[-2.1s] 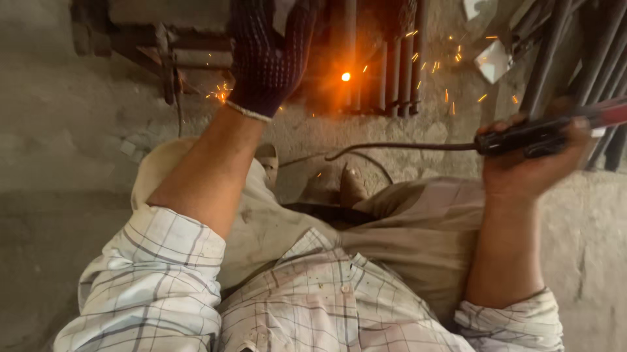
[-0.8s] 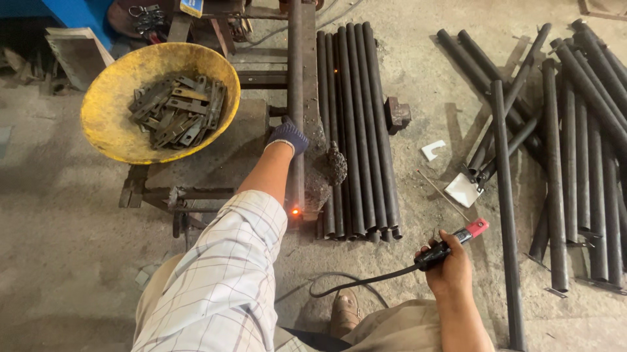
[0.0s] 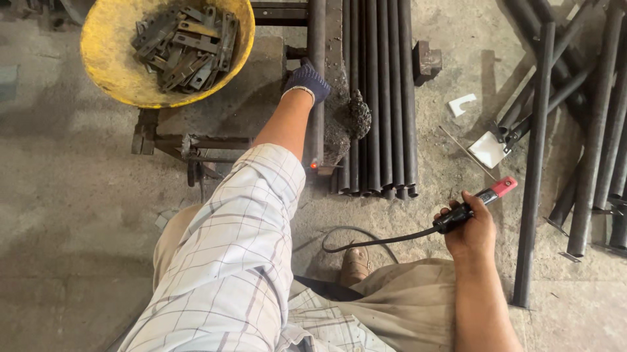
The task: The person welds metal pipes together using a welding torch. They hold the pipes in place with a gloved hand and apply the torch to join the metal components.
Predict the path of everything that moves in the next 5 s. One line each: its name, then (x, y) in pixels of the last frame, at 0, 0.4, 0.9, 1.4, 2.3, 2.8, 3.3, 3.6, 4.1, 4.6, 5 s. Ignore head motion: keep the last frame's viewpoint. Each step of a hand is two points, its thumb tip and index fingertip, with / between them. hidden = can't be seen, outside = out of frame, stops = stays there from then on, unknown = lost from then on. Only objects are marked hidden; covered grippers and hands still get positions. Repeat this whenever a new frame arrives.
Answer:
red and black welding electrode holder: (474, 204) (471, 205) (466, 205) (461, 205) (458, 208) (458, 207) (453, 223) (455, 231) (454, 238) (451, 240) (455, 227)
dark steel pipe: (316, 64) (314, 63) (312, 49) (313, 48) (315, 45) (312, 40) (336, 11) (521, 65) outside hidden hidden
left hand: (322, 86)/(298, 55) (320, 89)/(297, 58) (317, 89)/(294, 58) (318, 89)/(295, 57) (319, 90)/(297, 57) (315, 88)/(296, 72) (335, 59)/(330, 45) (494, 43)/(488, 22) (412, 139)/(411, 128) (314, 182)/(310, 176) (314, 198)/(303, 192)
right hand: (467, 196)/(464, 195) (463, 197)/(459, 197) (458, 197)/(455, 200) (453, 197)/(449, 200) (450, 199)/(447, 202) (450, 201)/(448, 201) (443, 217)/(446, 219) (444, 220)/(448, 225) (446, 228)/(449, 232) (443, 228)/(444, 233) (450, 215)/(447, 225)

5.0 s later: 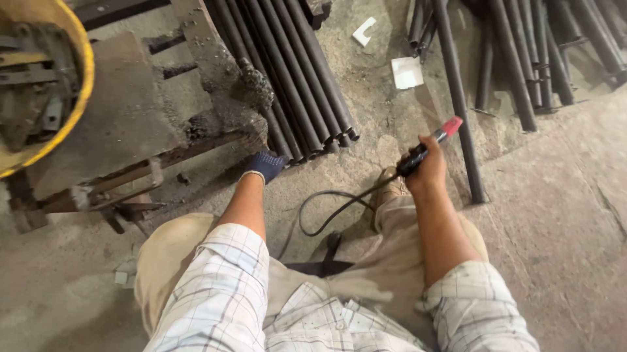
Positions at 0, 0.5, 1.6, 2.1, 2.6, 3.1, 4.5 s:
red and black welding electrode holder: (429, 146) (422, 130) (400, 125) (400, 123) (405, 123) (396, 103) (404, 92)
dark steel pipe: hidden (282, 65) (249, 51) outside outside (195, 9) (248, 93)
left hand: (286, 161)/(273, 158) (329, 140)/(296, 128) (271, 132)/(271, 137) (306, 148)/(288, 139) (283, 124)/(267, 117) (273, 122)/(268, 121) (237, 113)/(246, 105)
right hand: (422, 136)/(422, 146) (414, 133)/(416, 132) (386, 126)/(394, 126) (386, 115)/(393, 117) (390, 116)/(397, 118) (381, 107)/(388, 106) (391, 92)/(393, 92)

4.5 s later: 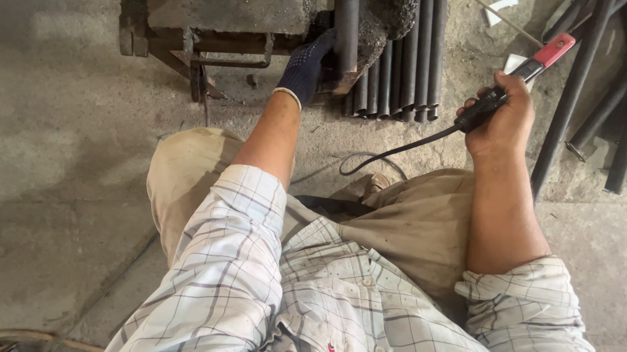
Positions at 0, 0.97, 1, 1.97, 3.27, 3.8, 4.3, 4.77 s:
red and black welding electrode holder: (514, 82) (501, 100) (500, 100) (499, 99) (459, 125) (433, 130) (429, 130) (423, 128)
dark steel pipe: (347, 24) (355, 73) stops
left hand: (331, 34)/(337, 36) outside outside unknown
right hand: (503, 75)/(500, 79) (498, 91)/(489, 99) (497, 90)/(489, 99) (493, 89)/(487, 97) (420, 139)/(455, 117) (402, 156)/(433, 120) (398, 156)/(427, 116) (394, 146)/(422, 116)

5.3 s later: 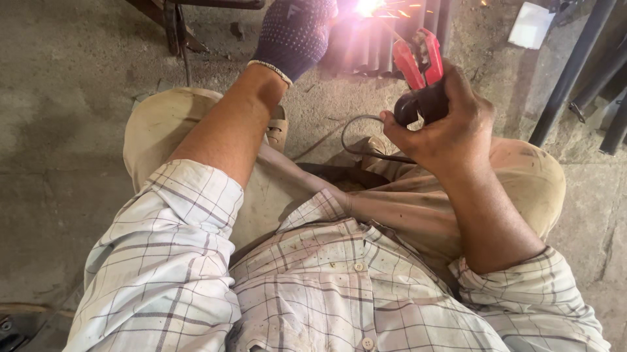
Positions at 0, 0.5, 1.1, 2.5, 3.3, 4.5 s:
red and black welding electrode holder: (423, 83) (428, 87) (429, 88) (468, 76) (487, 13) (451, 14)
small flat metal plate: (367, 17) (367, 18) (370, 19) (364, 26) (384, 43) (384, 43)
left hand: (326, 15)/(328, 6) (326, 16)/(329, 2) (330, 9)/(329, 8) (327, 26)/(331, 11) outside outside
right hand: (388, 112)/(420, 72) (393, 115)/(429, 72) (395, 118)/(431, 75) (414, 98)/(459, 68) (441, 72)/outside (425, 68)/outside

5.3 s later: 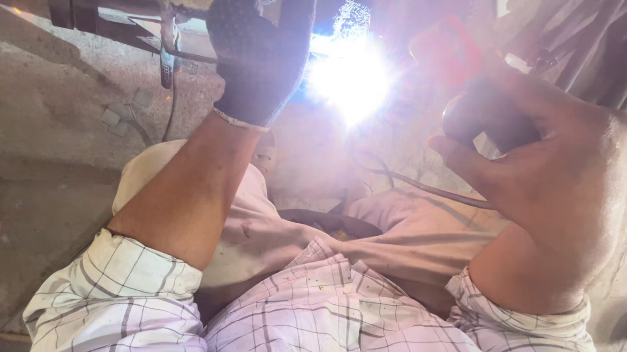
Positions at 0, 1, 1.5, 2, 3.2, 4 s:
red and black welding electrode holder: (470, 93) (527, 80) (503, 84) stops
right hand: (438, 140)/(472, 45) (465, 129)/(530, 41) (469, 132)/(528, 55) (471, 117)/(500, 81) (469, 124)/(495, 93) (472, 126)/(524, 60)

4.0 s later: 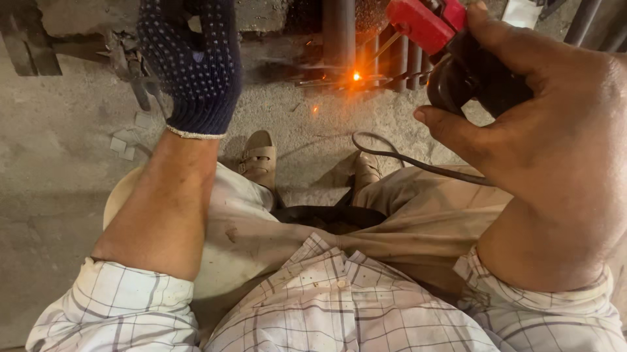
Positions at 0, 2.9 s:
red and black welding electrode holder: (458, 54) (374, 155)
right hand: (432, 103)/(469, 22) (354, 164)/(379, 122)

